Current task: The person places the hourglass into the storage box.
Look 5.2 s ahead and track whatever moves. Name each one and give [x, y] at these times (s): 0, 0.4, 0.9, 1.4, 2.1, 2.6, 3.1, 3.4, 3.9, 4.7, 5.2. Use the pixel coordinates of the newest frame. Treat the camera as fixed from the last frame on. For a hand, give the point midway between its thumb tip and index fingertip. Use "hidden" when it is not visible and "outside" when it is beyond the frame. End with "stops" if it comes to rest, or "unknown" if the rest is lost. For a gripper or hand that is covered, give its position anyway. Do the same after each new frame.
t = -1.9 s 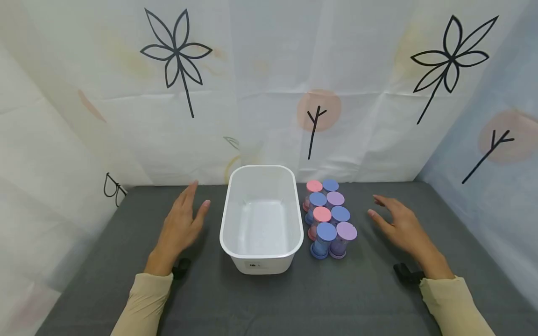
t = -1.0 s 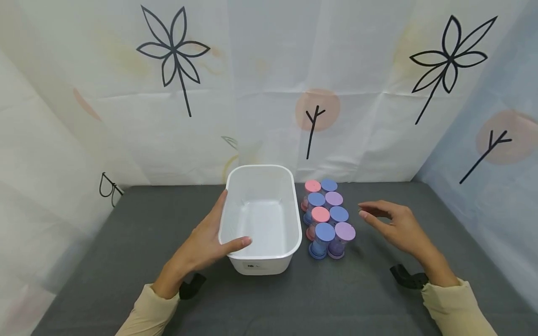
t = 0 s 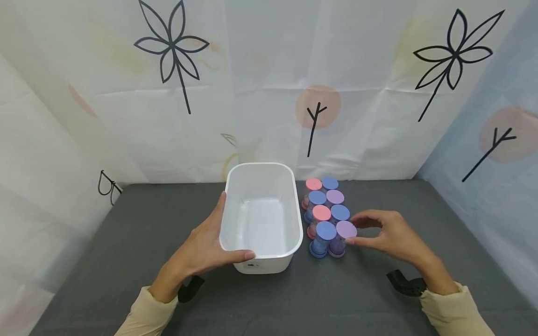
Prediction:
purple hourglass: [341, 239] [341, 239] [342, 240] [349, 238] [365, 232] [366, 224] [345, 204] [318, 195] [279, 186] [252, 185] [249, 189]
right hand: [347, 233] [344, 236] [343, 237] [350, 234] [371, 229] [375, 220] [351, 197] [323, 185] [279, 174] [246, 176] [243, 180]

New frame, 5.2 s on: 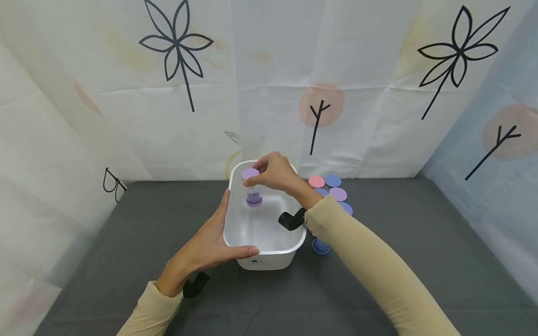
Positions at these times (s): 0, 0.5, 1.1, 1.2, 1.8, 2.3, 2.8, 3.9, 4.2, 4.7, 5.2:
right hand: [246, 178] [248, 182] [250, 184] [250, 184] [250, 184] [251, 179] [257, 171] [318, 202] [330, 212] [339, 225] [333, 231]

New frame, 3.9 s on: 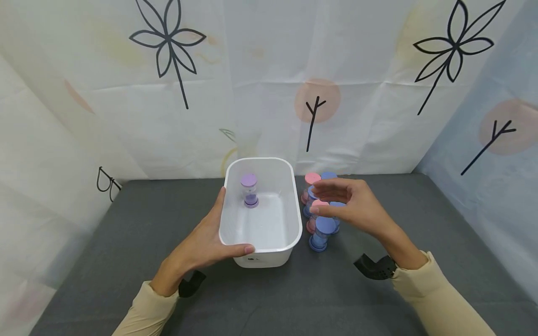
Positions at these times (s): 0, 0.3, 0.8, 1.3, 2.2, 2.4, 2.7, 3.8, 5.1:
blue hourglass: [322, 233] [322, 233] [322, 233] [322, 233] [321, 234] [321, 234] [322, 235] [340, 227] [294, 182]
right hand: [313, 199] [326, 209] [335, 222] [329, 228] [323, 228] [323, 227] [324, 227] [345, 218] [298, 167]

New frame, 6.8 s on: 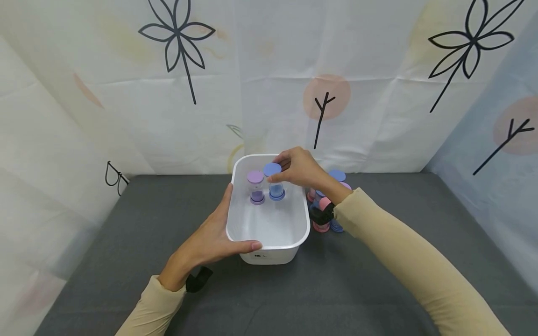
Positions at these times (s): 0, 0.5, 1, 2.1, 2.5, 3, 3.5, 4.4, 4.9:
right hand: [269, 174] [270, 175] [270, 182] [271, 179] [272, 173] [289, 170] [323, 181] [354, 198] [352, 202]

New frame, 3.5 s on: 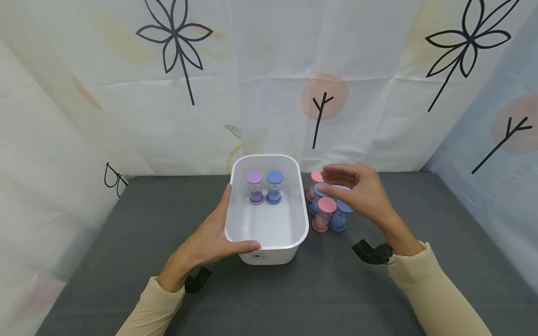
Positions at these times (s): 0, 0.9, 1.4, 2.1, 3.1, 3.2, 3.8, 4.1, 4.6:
blue hourglass: [341, 215] [341, 215] [341, 215] [342, 215] [343, 216] [343, 216] [346, 215] [351, 213] [354, 210]
right hand: [321, 181] [353, 197] [350, 201] [345, 205] [344, 207] [344, 207] [350, 205] [357, 201] [363, 197]

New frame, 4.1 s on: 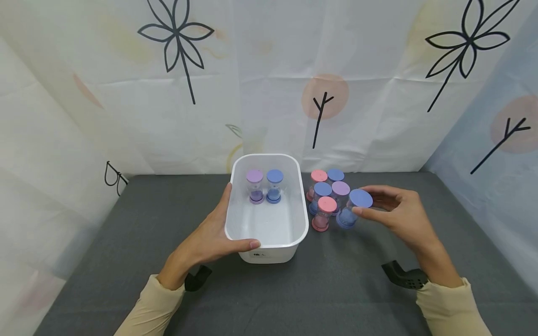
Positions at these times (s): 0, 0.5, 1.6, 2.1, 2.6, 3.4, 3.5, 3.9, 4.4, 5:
blue hourglass: [353, 209] [357, 205] [328, 193] [294, 190] [273, 196] [260, 198] [260, 198] [261, 199] [259, 199] [256, 201]
right hand: [357, 201] [363, 196] [333, 183] [294, 180] [268, 186] [253, 190] stops

